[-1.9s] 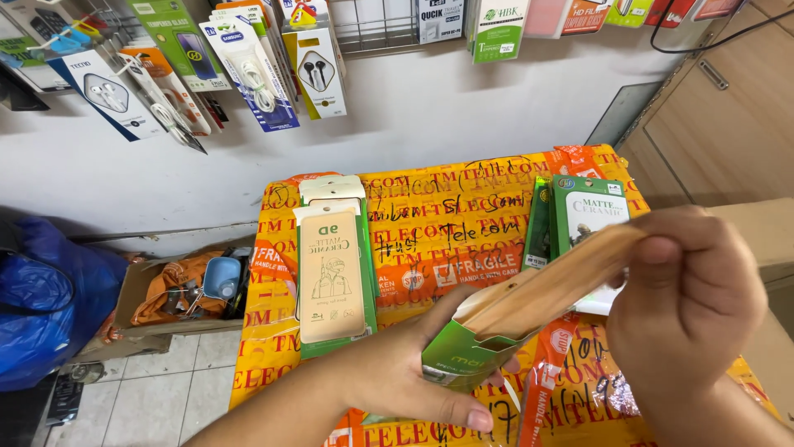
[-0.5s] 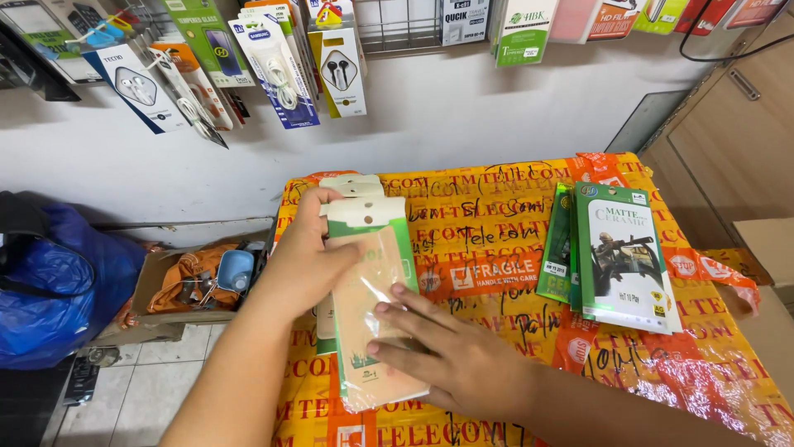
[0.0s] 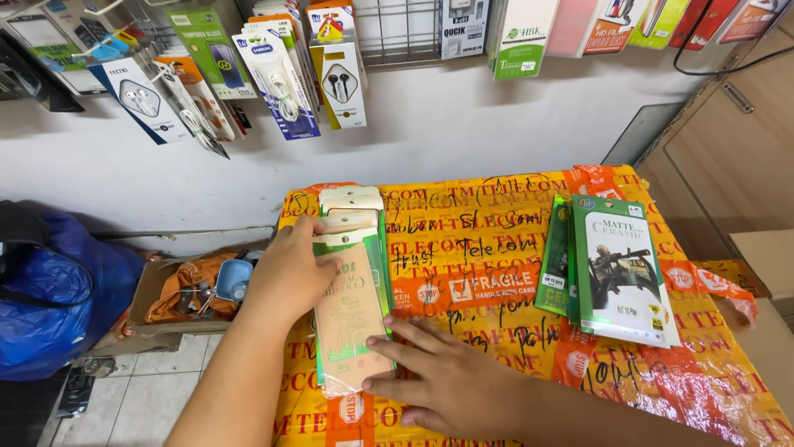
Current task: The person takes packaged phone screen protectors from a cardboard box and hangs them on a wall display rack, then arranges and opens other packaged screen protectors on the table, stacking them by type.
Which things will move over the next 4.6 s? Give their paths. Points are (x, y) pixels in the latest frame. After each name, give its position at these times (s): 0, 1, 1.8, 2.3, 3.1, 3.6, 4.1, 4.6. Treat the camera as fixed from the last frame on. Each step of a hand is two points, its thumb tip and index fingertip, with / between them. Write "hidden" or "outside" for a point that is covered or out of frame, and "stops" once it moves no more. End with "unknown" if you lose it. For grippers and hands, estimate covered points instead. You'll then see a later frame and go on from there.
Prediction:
tan 101D screen protector in clear wrap: (351, 317) (355, 298) stops
green and white Matte Ceramic sleeve: (620, 268) (629, 269) (611, 250) (533, 224) (547, 250) outside (731, 191) (626, 180)
tan 9D screen protector with pink and green wipes: hidden hidden hidden hidden (615, 238) outside outside outside
left hand: (336, 262)/(317, 228) (516, 397)/(526, 317) (589, 427)/(591, 332) (546, 311)/(462, 174) (482, 298)/(493, 198) (565, 209)/(629, 118) (569, 220)/(614, 123) (547, 212)/(564, 123)
right hand: (404, 425)/(372, 386) (574, 259)/(622, 196) (580, 268)/(585, 222) (553, 260)/(604, 177) (642, 235)/(650, 229) (792, 216)/outside (745, 208)/(765, 172) outside

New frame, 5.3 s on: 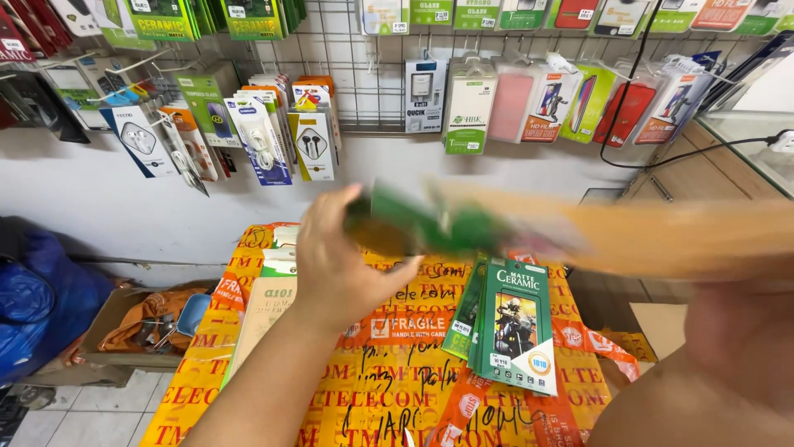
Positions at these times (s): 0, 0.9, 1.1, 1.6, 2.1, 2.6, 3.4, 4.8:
green and white Matte Ceramic sleeve: (403, 226) (341, 216) (360, 219) (358, 252) (355, 256) (352, 266) stops
tan 9D screen protector with pink and green wipes: (608, 236) (375, 213) (360, 211) (358, 248) (355, 250) (349, 264) stops
teal Matte Ceramic sleeve: (516, 323) (516, 323) (516, 323) (516, 323) (516, 323) (513, 318) (477, 267) (449, 339)
left hand: (421, 252)/(360, 189) (370, 227)/(356, 195) (353, 217)/(327, 185) (364, 313)/(365, 282) (358, 301)/(361, 284) (470, 398)/(488, 324) (501, 339)/(455, 236) (452, 418)/(474, 296)
right hand: outside/(768, 227) (404, 218)/(455, 147) (378, 257)/(396, 192) (375, 288)/(383, 270) (372, 302)/(376, 290) (489, 281)/(509, 246) (495, 218)/(491, 205) (496, 355)/(495, 310)

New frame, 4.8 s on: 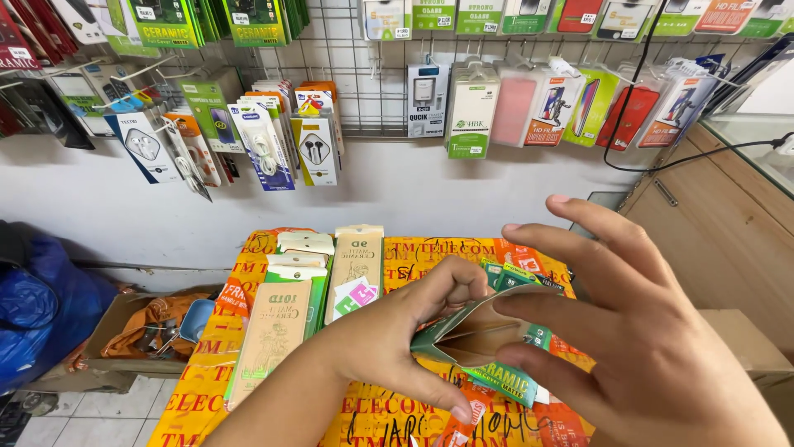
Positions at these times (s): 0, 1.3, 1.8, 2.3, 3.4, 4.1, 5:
teal Matte Ceramic sleeve: (465, 338) (392, 294) (373, 256) (363, 284) (340, 286) stops
black-edged 101D screen protector with wipes and stickers: hidden (417, 267) (348, 255) (354, 281) (326, 285) stops
shiny green Mobius Ceramic sleeve: (509, 370) (509, 370) (509, 370) (509, 370) (504, 329) (487, 282) (408, 215)
left hand: (467, 422)/(485, 300) (401, 240)/(449, 240) (387, 222)/(383, 208) (368, 263)/(347, 223) (474, 383)/(488, 317) (511, 349)/(481, 258) (474, 285)/(370, 187)
right hand: (510, 356)/(509, 312) (486, 208)/(480, 201) (405, 251)/(423, 199) (384, 287)/(397, 233) (490, 299)/(497, 257) (499, 234)/(499, 218) (486, 222)/(497, 192)

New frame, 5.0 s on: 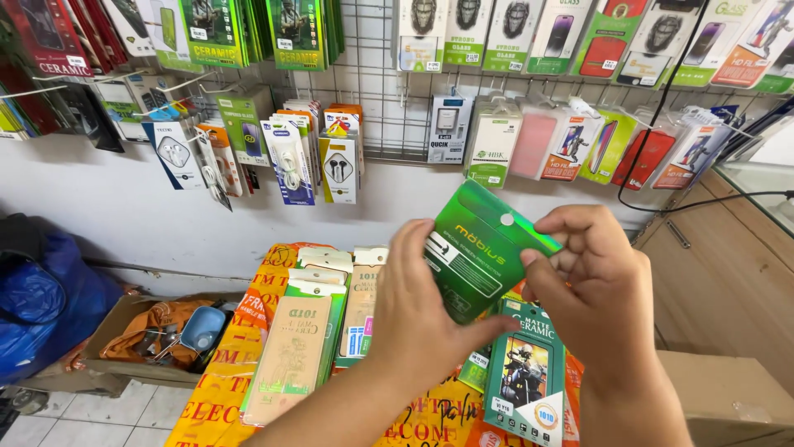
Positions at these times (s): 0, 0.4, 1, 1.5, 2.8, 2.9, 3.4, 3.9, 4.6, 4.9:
shiny green Mobius Ceramic sleeve: (481, 255) (471, 261) (536, 266) (509, 252) (519, 285) (511, 287) (408, 302) (395, 317) (410, 303) (410, 303)
black-edged tan 9D screen protector: hidden hidden hidden (631, 245) (511, 305) (504, 299) (407, 304) (395, 328) (406, 312) (406, 312)
teal Matte Ceramic sleeve: (527, 370) (527, 370) (527, 370) (527, 370) (527, 370) (527, 370) (527, 370) (527, 370) (544, 374) (546, 369)
left hand: (508, 319)/(415, 217) (483, 309)/(438, 222) (473, 297)/(451, 244) (459, 286)/(430, 232) (450, 266)/(445, 230) (450, 269)/(441, 230) (387, 273)/(362, 228) (384, 313)/(376, 298) (496, 439)/(530, 377) (496, 437)/(520, 372)
right hand: (525, 258)/(537, 231) (525, 270)/(544, 234) (507, 300)/(505, 271) (627, 258)/(629, 270) (489, 248)/(500, 239) (495, 236)/(511, 230) (417, 288)/(430, 253) (397, 315)/(413, 283) (520, 348)/(523, 308) (520, 334)/(523, 303)

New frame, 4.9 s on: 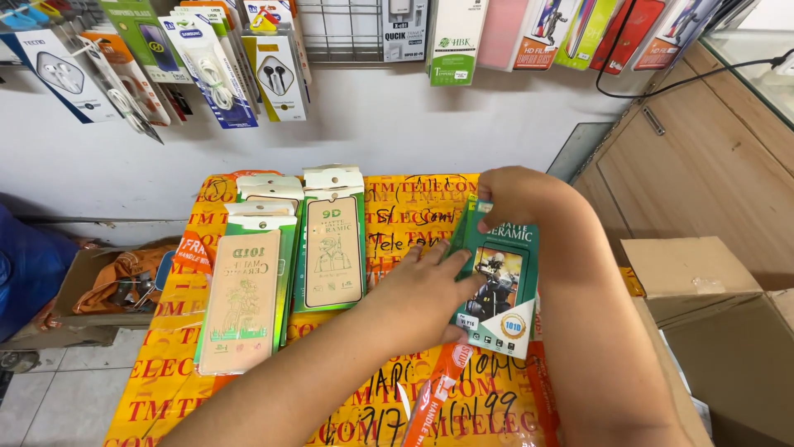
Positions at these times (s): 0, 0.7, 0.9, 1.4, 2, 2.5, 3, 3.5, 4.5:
teal Matte Ceramic sleeve: (499, 281) hidden hidden hidden hidden hidden hidden (195, 227) (314, 247)
black-edged tan 101D screen protector: hidden hidden hidden hidden hidden hidden hidden (298, 222) (322, 254)
left hand: (461, 341)/(483, 275) (430, 319)/(469, 193) (336, 312)/(457, 190) (393, 373)/(469, 247) (415, 361)/(454, 269) (413, 334)/(449, 251) (375, 192)/(421, 171) (369, 197)/(374, 165) (321, 223)/(308, 194)
right hand: (486, 234)/(488, 201) (473, 175)/(456, 110) (457, 202)/(440, 118) (508, 203)/(504, 183) (471, 285)/(443, 255) (532, 200)/(549, 185) (632, 108)/(645, 102) (387, 154)/(410, 110) (341, 245)/(363, 213)

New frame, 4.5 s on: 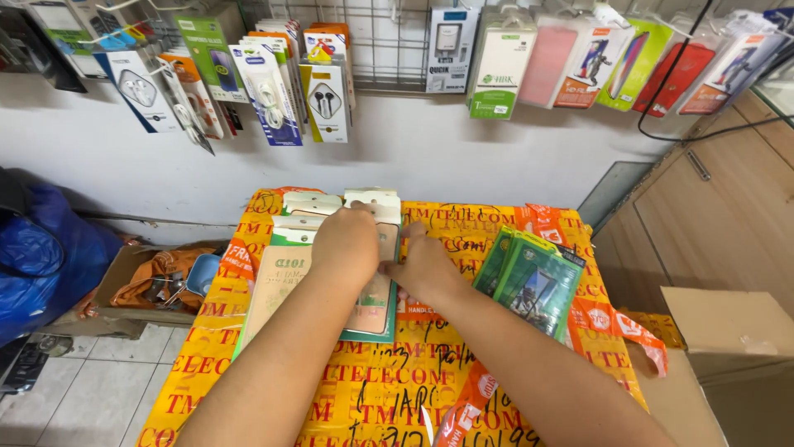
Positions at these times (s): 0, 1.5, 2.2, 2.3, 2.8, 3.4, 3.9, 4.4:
teal Matte Ceramic sleeve: (373, 268) (357, 254) stops
black-edged tan 101D screen protector: (373, 276) (350, 265) stops
shiny green Mobius Ceramic sleeve: (540, 288) (527, 289) (472, 278) (470, 276) (498, 270) (491, 284) (498, 284) (421, 217)
tan 9D screen protector: hidden hidden hidden hidden (512, 277) (516, 275) (687, 235) (452, 247)
left hand: (364, 244)/(354, 215) (540, 361)/(514, 246) (465, 303)/(527, 219) (473, 312)/(524, 227) (495, 371)/(502, 228) (495, 374)/(503, 238) (491, 371)/(505, 262) (421, 226)/(470, 202)
right hand: (382, 267)/(404, 238) (539, 221)/(531, 211) (542, 225)/(536, 169) (545, 226)/(541, 171) (564, 276)/(583, 237) (557, 270)/(556, 254) outside/(771, 236) (512, 167)/(516, 166)

